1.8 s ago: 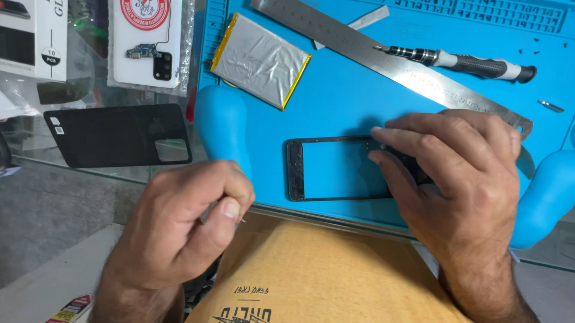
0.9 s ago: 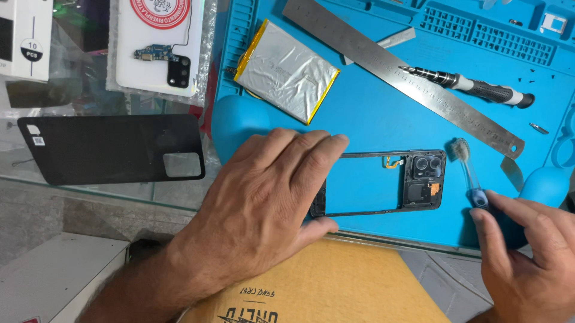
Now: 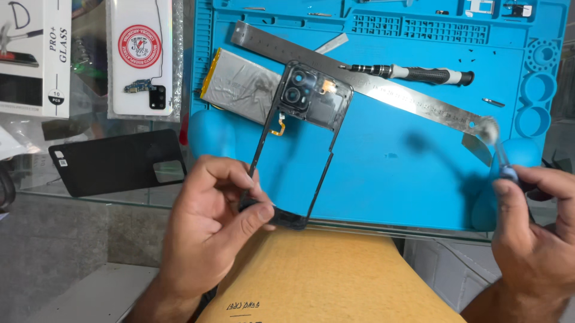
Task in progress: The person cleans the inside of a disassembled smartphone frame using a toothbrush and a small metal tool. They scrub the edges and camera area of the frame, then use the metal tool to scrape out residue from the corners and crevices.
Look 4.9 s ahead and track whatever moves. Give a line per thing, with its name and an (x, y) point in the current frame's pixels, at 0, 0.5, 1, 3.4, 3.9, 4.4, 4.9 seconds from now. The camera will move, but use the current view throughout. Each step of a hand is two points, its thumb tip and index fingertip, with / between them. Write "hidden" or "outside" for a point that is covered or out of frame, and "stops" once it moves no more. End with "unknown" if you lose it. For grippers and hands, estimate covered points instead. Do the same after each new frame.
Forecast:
black smartphone frame: (296, 146) (340, 174) (375, 184) (332, 167) (345, 167) (337, 162) (338, 163)
blue and clear toothbrush: (508, 172) (502, 156) (493, 162) (454, 147) stops
small metal scraping tool: hidden hidden hidden (481, 212) (403, 209) (384, 205) (368, 202)
black tweezers: (537, 199) (527, 191) (551, 197) hidden hidden hidden hidden
left hand: (269, 207)/(248, 180) (352, 251)/(336, 230) (415, 283)/(408, 226) (310, 215)/(316, 133) (337, 225)/(337, 133) (328, 216)/(323, 126) (326, 215)/(326, 129)
right hand: (500, 177)/(516, 168) (504, 163)/(514, 159) (499, 179)/(518, 170) (495, 205)/(499, 204) (414, 199)/(415, 206) (391, 196)/(399, 201) (374, 201)/(383, 201)

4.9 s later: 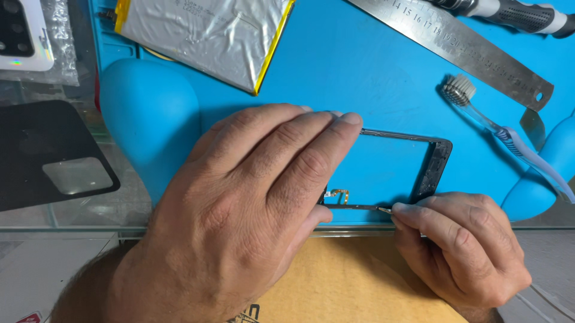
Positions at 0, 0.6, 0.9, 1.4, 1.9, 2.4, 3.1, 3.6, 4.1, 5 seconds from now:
black smartphone frame: (359, 168) (354, 168) (356, 167) (356, 166) (361, 172) (383, 183) (384, 182) (366, 164) stops
small metal scraping tool: (385, 210) (382, 212) (379, 213) (376, 209) (417, 225) (440, 246) (451, 220) (438, 206) (405, 212) (400, 209)
left hand: (332, 234)/(352, 119) (336, 194)/(348, 120) (335, 219)/(348, 121) (332, 223)/(348, 121) (373, 200)/(342, 225) (415, 206)/(387, 241) (411, 218)/(400, 215) (433, 216)/(415, 171) (401, 190)/(371, 207) (395, 187)/(359, 215)
right hand: (393, 210)/(406, 211) (389, 216)/(400, 210) (391, 219)/(398, 212) (386, 217)/(393, 209) (421, 231)/(432, 228) (445, 241)/(457, 246) (462, 217)/(469, 217) (450, 200)/(456, 205) (408, 211)/(421, 210) (406, 212)/(413, 210)

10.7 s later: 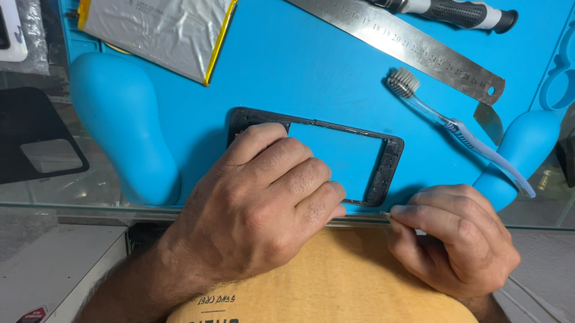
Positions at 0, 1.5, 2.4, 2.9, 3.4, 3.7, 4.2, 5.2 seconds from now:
small metal scraping tool: (386, 214) (386, 209) (373, 208) (371, 207) (368, 206) (368, 207) (367, 206) (358, 208)
left hand: (356, 194)/(325, 194) (378, 238)/(350, 217) (349, 188)/(334, 205) (352, 189)/(336, 204) (350, 189)/(333, 206) (350, 191)/(333, 206) stops
right hand: (389, 212)/(402, 212) (393, 209)/(402, 210) (383, 206)/(384, 207) (380, 207)/(384, 205) (375, 206)/(379, 207) (375, 207)/(381, 206) (374, 206)/(380, 207) (362, 207)/(368, 206)

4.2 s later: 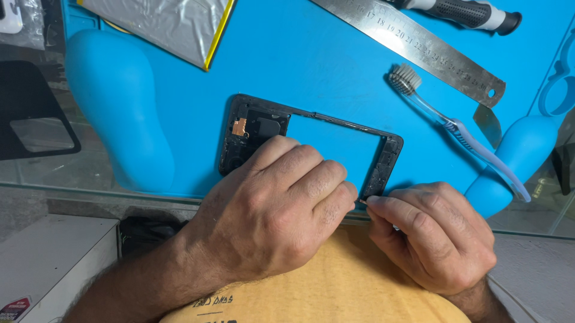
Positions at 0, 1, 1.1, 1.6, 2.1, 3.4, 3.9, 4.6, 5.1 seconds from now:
black smartphone frame: (310, 149) (307, 148) (306, 148) (310, 149) (306, 154) (279, 138) (267, 143) (298, 122) (314, 119)
small metal scraping tool: (363, 202) (354, 203) (356, 203) (355, 201) (344, 201) hidden hidden (380, 191) (342, 189)
left hand: (347, 183)/(327, 200) (345, 181)/(324, 200) (344, 181)/(324, 201) (334, 197)/(317, 183) (323, 186)/(302, 189) (230, 203)/(207, 84) (219, 188)/(208, 86) (259, 197)/(194, 99) (252, 185)/(221, 120)
right hand: (369, 201)/(375, 203) (358, 201)/(364, 201) (362, 202)/(368, 201) (364, 201)/(369, 198) (349, 207)/(355, 205) unknown

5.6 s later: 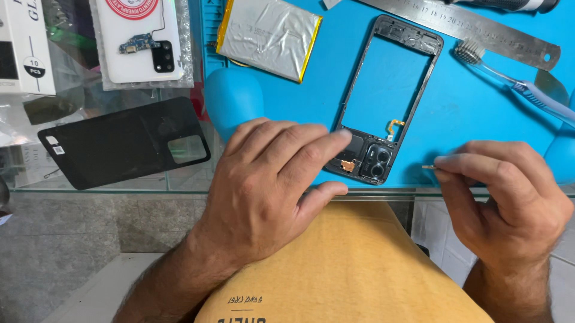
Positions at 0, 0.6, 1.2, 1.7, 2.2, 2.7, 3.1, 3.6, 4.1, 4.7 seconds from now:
small metal scraping tool: (429, 167) (406, 190) (391, 184) (388, 186) (387, 188) (385, 189) (388, 191) (386, 188) (382, 188) (387, 188)
left hand: (350, 187)/(343, 131) (364, 187)/(355, 111) (365, 186)/(346, 120) (364, 185)/(342, 119) (366, 185)/(342, 123) (367, 185)/(343, 122) (366, 186)/(344, 122) (367, 187)/(341, 123) stops
right hand: (438, 159)/(444, 162) (414, 189)/(422, 184) (402, 188)/(403, 180) (399, 184)/(397, 180) (399, 189)/(398, 186) (395, 191)/(398, 188) (400, 189)/(404, 188) (393, 191)/(397, 188) (388, 188)/(394, 189) (393, 187)/(398, 189)

